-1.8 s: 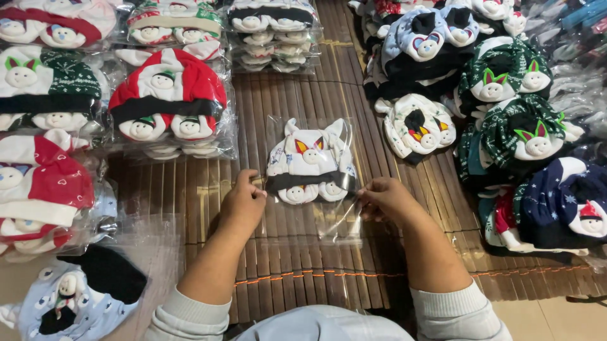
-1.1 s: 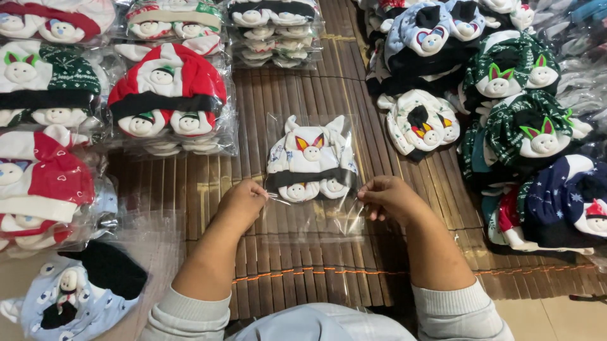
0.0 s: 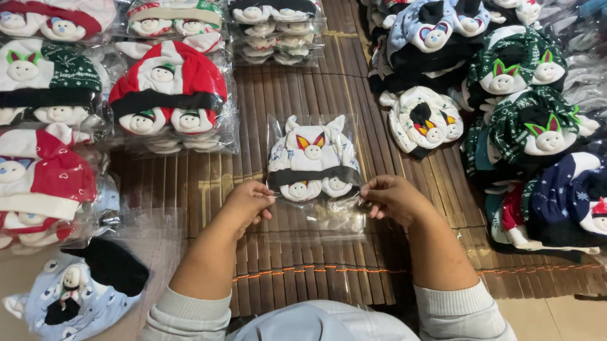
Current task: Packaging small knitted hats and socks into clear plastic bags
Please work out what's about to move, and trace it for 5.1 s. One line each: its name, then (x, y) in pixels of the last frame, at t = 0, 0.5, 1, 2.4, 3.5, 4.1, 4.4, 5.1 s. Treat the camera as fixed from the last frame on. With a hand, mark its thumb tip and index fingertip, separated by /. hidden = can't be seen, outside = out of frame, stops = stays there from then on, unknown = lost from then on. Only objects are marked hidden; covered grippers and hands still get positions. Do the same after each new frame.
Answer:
clear plastic bag with white hat and socks set: (314, 162) (314, 161) (314, 160) (315, 151) (324, 150) (323, 150) (321, 152) (323, 164)
left hand: (271, 199)/(269, 194) (269, 195)/(267, 188) (274, 201)/(263, 190) (269, 188)/(259, 168) (274, 203)/(280, 170) (274, 185)/(269, 168) (270, 187)/(265, 174) (321, 152)/(315, 124)
right hand: (363, 192)/(364, 192) (364, 189)/(364, 190) (362, 193)/(362, 191) (368, 188)/(370, 166) (375, 188)/(386, 149) (372, 191)/(383, 152) (371, 193)/(374, 165) (328, 150)/(329, 126)

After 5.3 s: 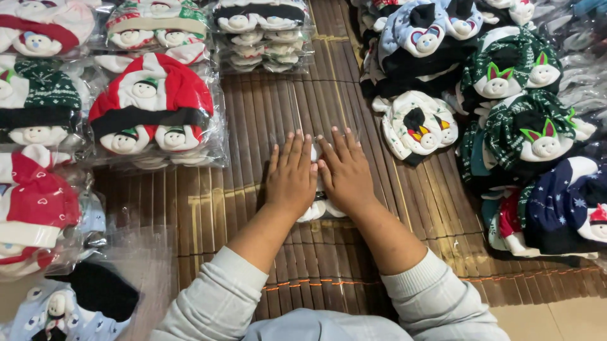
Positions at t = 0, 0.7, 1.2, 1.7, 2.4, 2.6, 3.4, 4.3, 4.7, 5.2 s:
left hand: (316, 166)/(308, 136) (314, 165)/(307, 138) (314, 166)/(307, 139) (313, 165)/(306, 140) (312, 166)/(305, 141) (312, 166)/(303, 139) (310, 165)/(303, 141) (315, 159)/(310, 133) (315, 160)/(310, 135) (305, 151)/(297, 127)
right hand: (319, 162)/(319, 137) (319, 162)/(316, 139) (319, 163)/(316, 140) (319, 162)/(316, 140) (318, 163)/(317, 143) (318, 162)/(324, 136) (316, 162)/(316, 142) (321, 157)/(318, 136) (321, 157)/(318, 137) (339, 150)/(342, 125)

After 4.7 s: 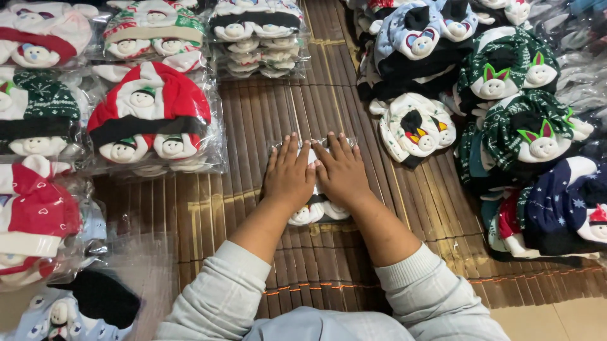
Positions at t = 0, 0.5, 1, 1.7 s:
left hand: (312, 167)/(306, 142) (301, 159)/(293, 135) (318, 183)/(308, 157) (321, 181)/(303, 148)
right hand: (317, 164)/(314, 144) (335, 158)/(338, 132) (317, 185)/(314, 159) (320, 183)/(322, 152)

